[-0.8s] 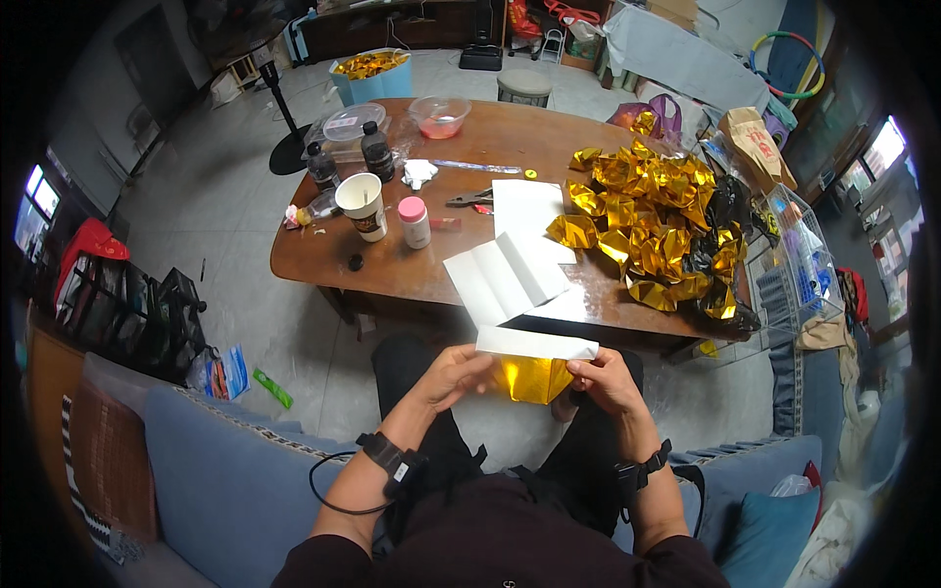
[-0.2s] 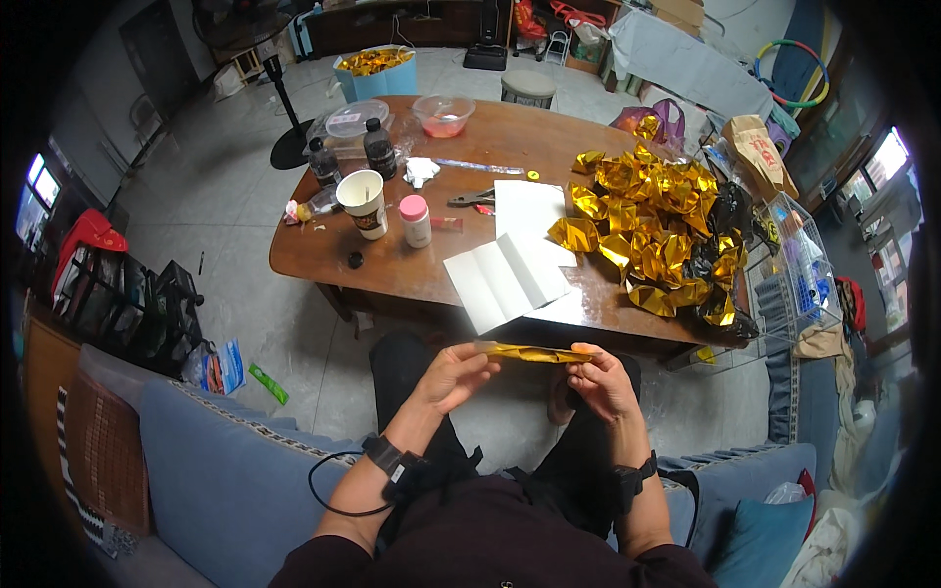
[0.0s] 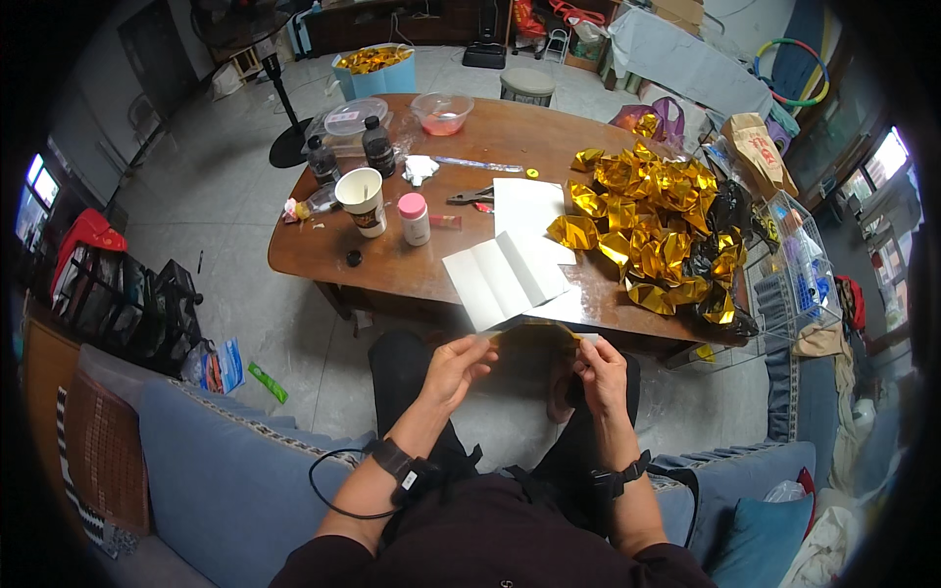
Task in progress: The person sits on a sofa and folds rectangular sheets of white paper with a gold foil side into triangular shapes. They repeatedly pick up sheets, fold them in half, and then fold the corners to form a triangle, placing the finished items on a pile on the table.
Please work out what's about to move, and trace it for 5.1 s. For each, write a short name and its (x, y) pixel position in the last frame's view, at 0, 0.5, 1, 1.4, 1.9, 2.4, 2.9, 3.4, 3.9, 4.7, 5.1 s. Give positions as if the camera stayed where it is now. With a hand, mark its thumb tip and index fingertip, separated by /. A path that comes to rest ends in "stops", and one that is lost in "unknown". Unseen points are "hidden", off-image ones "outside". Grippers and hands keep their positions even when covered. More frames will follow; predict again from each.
folded gold foil paper: (535, 329) (525, 328) (528, 344) (521, 348) (515, 347) (517, 356) (513, 364) (512, 362) (520, 335) hidden hidden
left hand: (483, 344)/(489, 339) (485, 335)/(485, 326) (492, 345)/(493, 337) (490, 338)/(479, 322) (506, 360)/(500, 334) (501, 372)/(488, 323) (487, 339)/(466, 291) (490, 336)/(471, 283) (506, 354)/(474, 298) (470, 347)/(456, 328) (474, 346)/(457, 327)
right hand: (582, 345)/(576, 340) (564, 350)/(572, 327) (571, 343)/(572, 340) (560, 349)/(561, 350) (540, 356)/(544, 356) (540, 352)/(545, 347) (535, 355)/(540, 351) (536, 359)/(542, 359) (541, 345)/(542, 352) (563, 285)/(569, 284) (554, 286)/(565, 284)

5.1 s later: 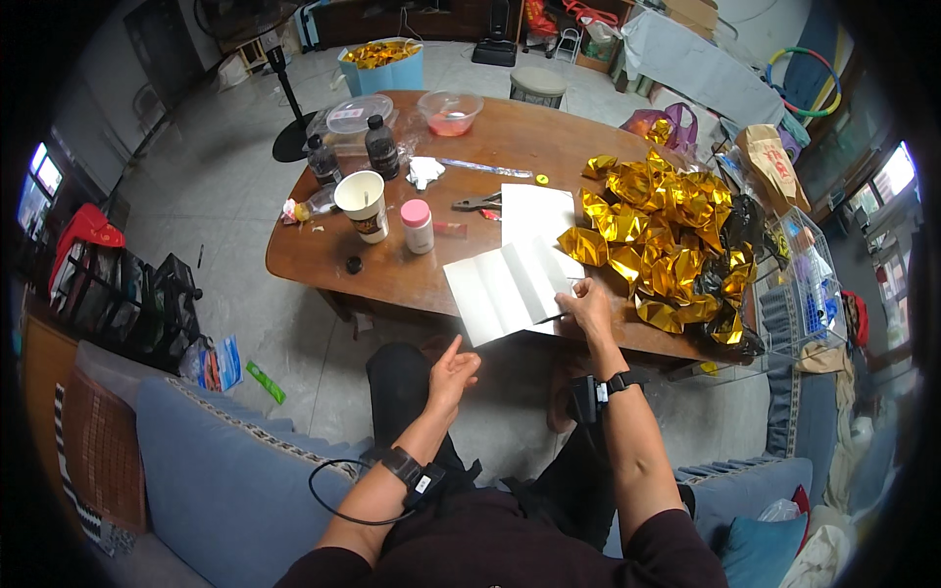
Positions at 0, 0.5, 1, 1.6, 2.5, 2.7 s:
creased white paper sheet: (509, 290) (509, 293) (508, 288) (509, 289) (491, 371) (467, 320)
left hand: (476, 360)/(458, 338) (475, 355)/(454, 336) (455, 337)/(433, 318) (463, 358)/(443, 334) (540, 356)/(555, 327) (451, 334)/(478, 300)
right hand: (559, 298)/(571, 295) (563, 293)/(571, 286) (573, 277)/(578, 273) (578, 273)/(580, 270) (620, 338)/(622, 305) (608, 320)/(612, 296)

